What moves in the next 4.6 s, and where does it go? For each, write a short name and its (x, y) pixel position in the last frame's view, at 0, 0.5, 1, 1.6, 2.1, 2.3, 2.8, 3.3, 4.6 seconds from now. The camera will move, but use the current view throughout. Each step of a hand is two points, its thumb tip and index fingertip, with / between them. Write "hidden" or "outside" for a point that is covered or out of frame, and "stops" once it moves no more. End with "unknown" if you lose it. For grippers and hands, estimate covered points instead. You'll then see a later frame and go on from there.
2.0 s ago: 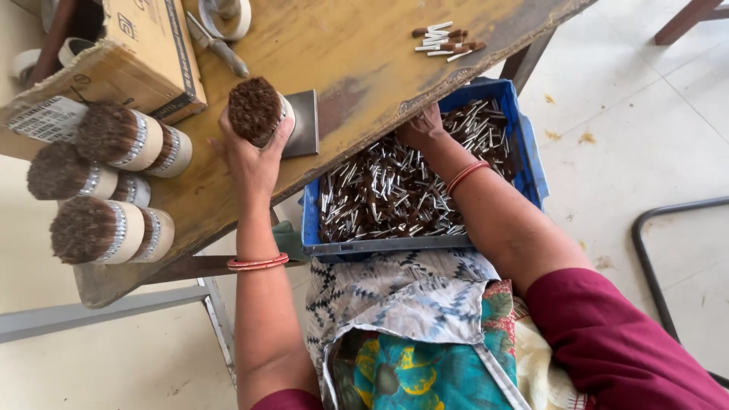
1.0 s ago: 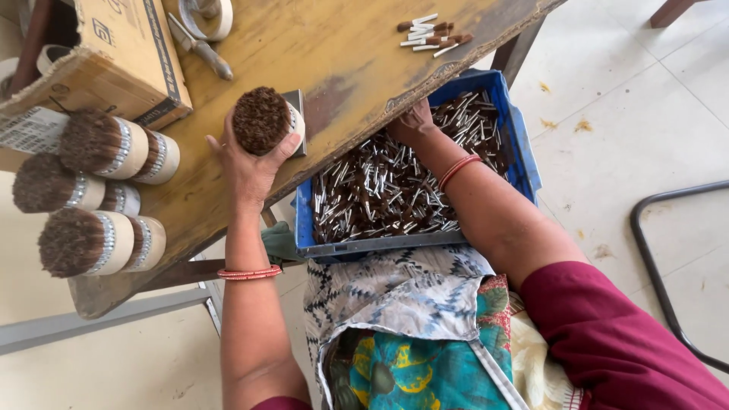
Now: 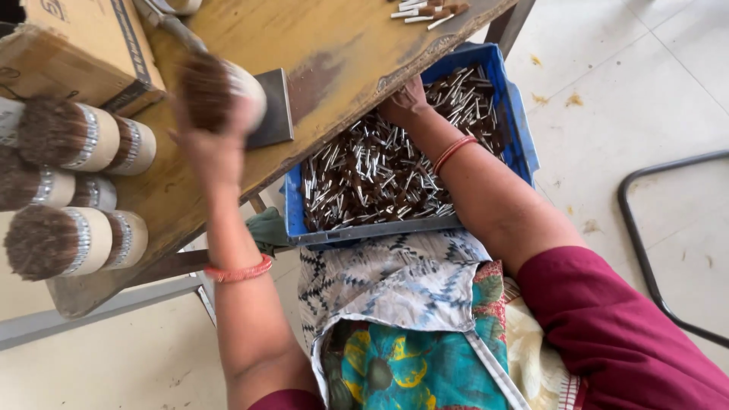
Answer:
taped round bundle of brown brush heads: (221, 95) (260, 114) (254, 124) (249, 116) (184, 108) (248, 116) (191, 101) (255, 173) (25, 167)
left hand: (248, 109)/(189, 80) (290, 131)/(233, 90) (283, 137)/(210, 102) (283, 132)/(223, 110) (236, 135)/(174, 101) (281, 132)/(221, 107) (244, 122)/(176, 84) (202, 199)/(238, 149) (73, 155)/outside
right hand: (379, 96)/(376, 80) (387, 95)/(385, 86) (386, 96)/(385, 83) (386, 100)/(383, 89) (390, 92)/(385, 84) (392, 83)/(385, 80) (392, 81)/(381, 80) (365, 178)/(347, 160) (309, 216)/(283, 188)

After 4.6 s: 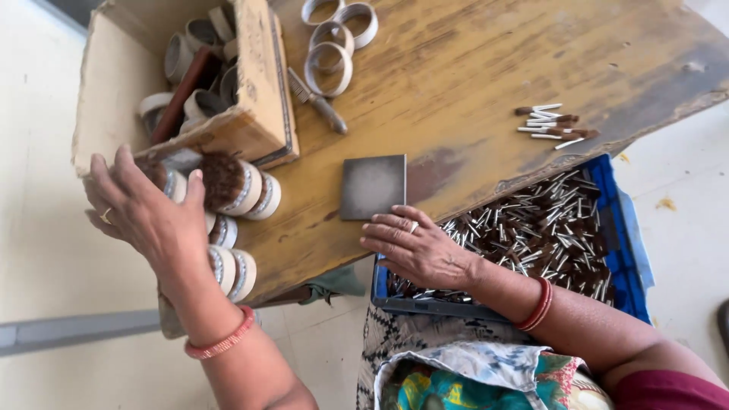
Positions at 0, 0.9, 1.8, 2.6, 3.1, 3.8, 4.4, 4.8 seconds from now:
beige tape ring: (328, 69) (442, 136) (450, 125) stops
blue plastic crate of brush heads: (510, 245) (510, 245) (510, 245) (503, 240) (496, 232) stops
left hand: (196, 178)/(123, 148) (441, 184)/(438, 170) (173, 189)/(68, 175) (478, 228)/(449, 177) (457, 201)/(417, 179) (486, 281)/(478, 214) (493, 206)/(491, 203) (493, 217)/(486, 207)
right hand: (381, 263)/(364, 234) (389, 251)/(371, 238) (377, 255)/(349, 231) (482, 325)/(471, 302) (499, 271)/(517, 221) (493, 278)/(495, 220) (490, 241)/(500, 203) (491, 227)/(510, 188)

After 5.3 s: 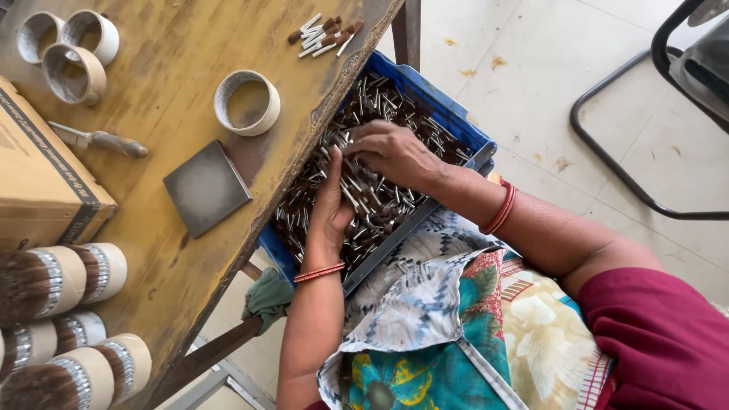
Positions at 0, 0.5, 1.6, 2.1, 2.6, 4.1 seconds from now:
handful of small brush heads: (358, 180) (363, 172) (339, 159) (362, 180) (350, 172) (352, 172)
left hand: (346, 154)/(357, 151) (380, 180)/(371, 160) (352, 164)/(351, 157) (352, 158)/(361, 157) (364, 177)/(361, 168) (373, 183)/(349, 151)
right hand: (359, 159)/(350, 151) (362, 169)/(356, 160) (355, 171)/(356, 160) (362, 159)/(356, 152) (357, 189)/(341, 183) (350, 156)/(345, 149)

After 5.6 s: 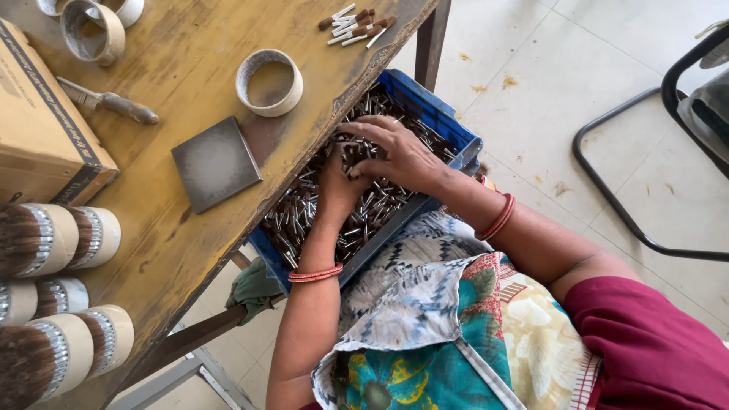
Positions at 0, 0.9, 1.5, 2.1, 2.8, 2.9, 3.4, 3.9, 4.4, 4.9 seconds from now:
handful of small brush heads: (357, 157) (349, 171) (348, 182) (351, 172) (338, 171) (350, 182) (353, 167) (348, 183) (341, 176) (348, 165)
left hand: (374, 170)/(359, 147) (370, 176)/(362, 158) (355, 164)/(356, 149) (355, 155)/(364, 155) (331, 152)/(335, 153) (331, 146)/(348, 152) (373, 176)/(365, 157) (339, 153)/(348, 148) (330, 144)/(337, 143) (336, 141)/(356, 143)
right hand: (357, 166)/(340, 135) (356, 179)/(340, 167) (346, 212)/(321, 156) (366, 163)/(357, 156) (363, 197)/(347, 187) (361, 182)/(347, 169) (353, 195)/(334, 147) (352, 182)/(342, 167) (353, 211)/(323, 167) (356, 182)/(346, 166)

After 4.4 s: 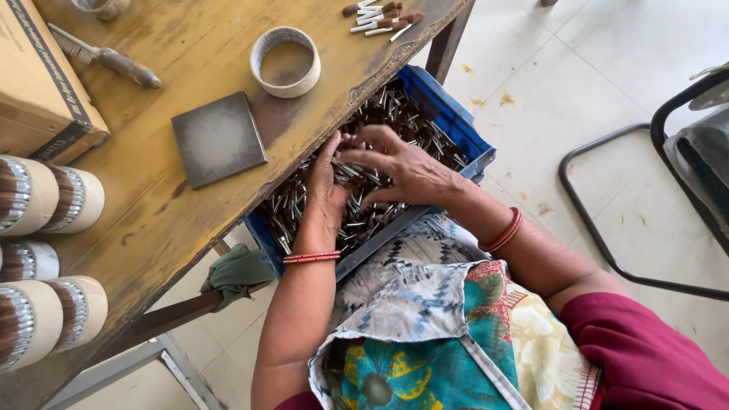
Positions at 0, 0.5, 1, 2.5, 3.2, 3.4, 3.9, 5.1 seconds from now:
handful of small brush heads: (352, 169) (360, 157) (359, 153) (346, 155) (349, 152) (348, 147) (347, 150) (354, 165)
left hand: (341, 135)/(347, 135) (349, 132)/(368, 137) (369, 164)/(362, 137) (354, 140)/(358, 129) (376, 163)/(373, 146) (372, 157)/(373, 145) (368, 149)/(368, 141) (358, 149)/(357, 134)
right hand: (363, 205)/(339, 156) (370, 175)/(361, 158) (354, 174)/(345, 132) (362, 178)/(351, 153) (367, 159)/(354, 141) (367, 166)/(357, 154) (368, 168)/(366, 154) (357, 196)/(337, 141)

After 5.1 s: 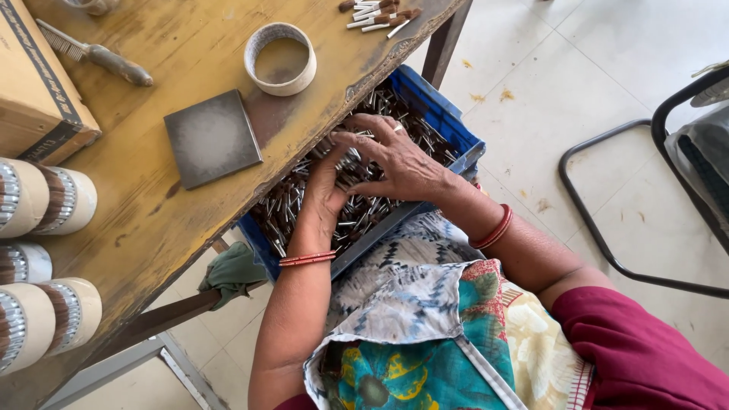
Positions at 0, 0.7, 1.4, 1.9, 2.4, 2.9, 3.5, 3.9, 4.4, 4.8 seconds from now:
handful of small brush heads: (350, 163) (345, 151) (350, 154) (345, 153) (336, 148) (342, 150) (344, 149) (350, 160) (364, 161) (364, 159)
left hand: (354, 147)/(353, 132) (354, 143)/(358, 137) (371, 160)/(365, 146) (363, 159)/(367, 149) (359, 148)/(353, 137) (353, 142)/(351, 135) (362, 149)/(358, 141) (373, 169)/(368, 145) (382, 168)/(363, 123) (389, 165)/(363, 113)
right hand: (353, 194)/(333, 139) (356, 197)/(349, 172) (362, 163)/(353, 147) (360, 176)/(350, 161) (356, 169)/(351, 149) (364, 162)/(366, 149) (367, 163)/(368, 149) (358, 197)/(332, 140) (359, 151)/(355, 134) (365, 149)/(363, 142)

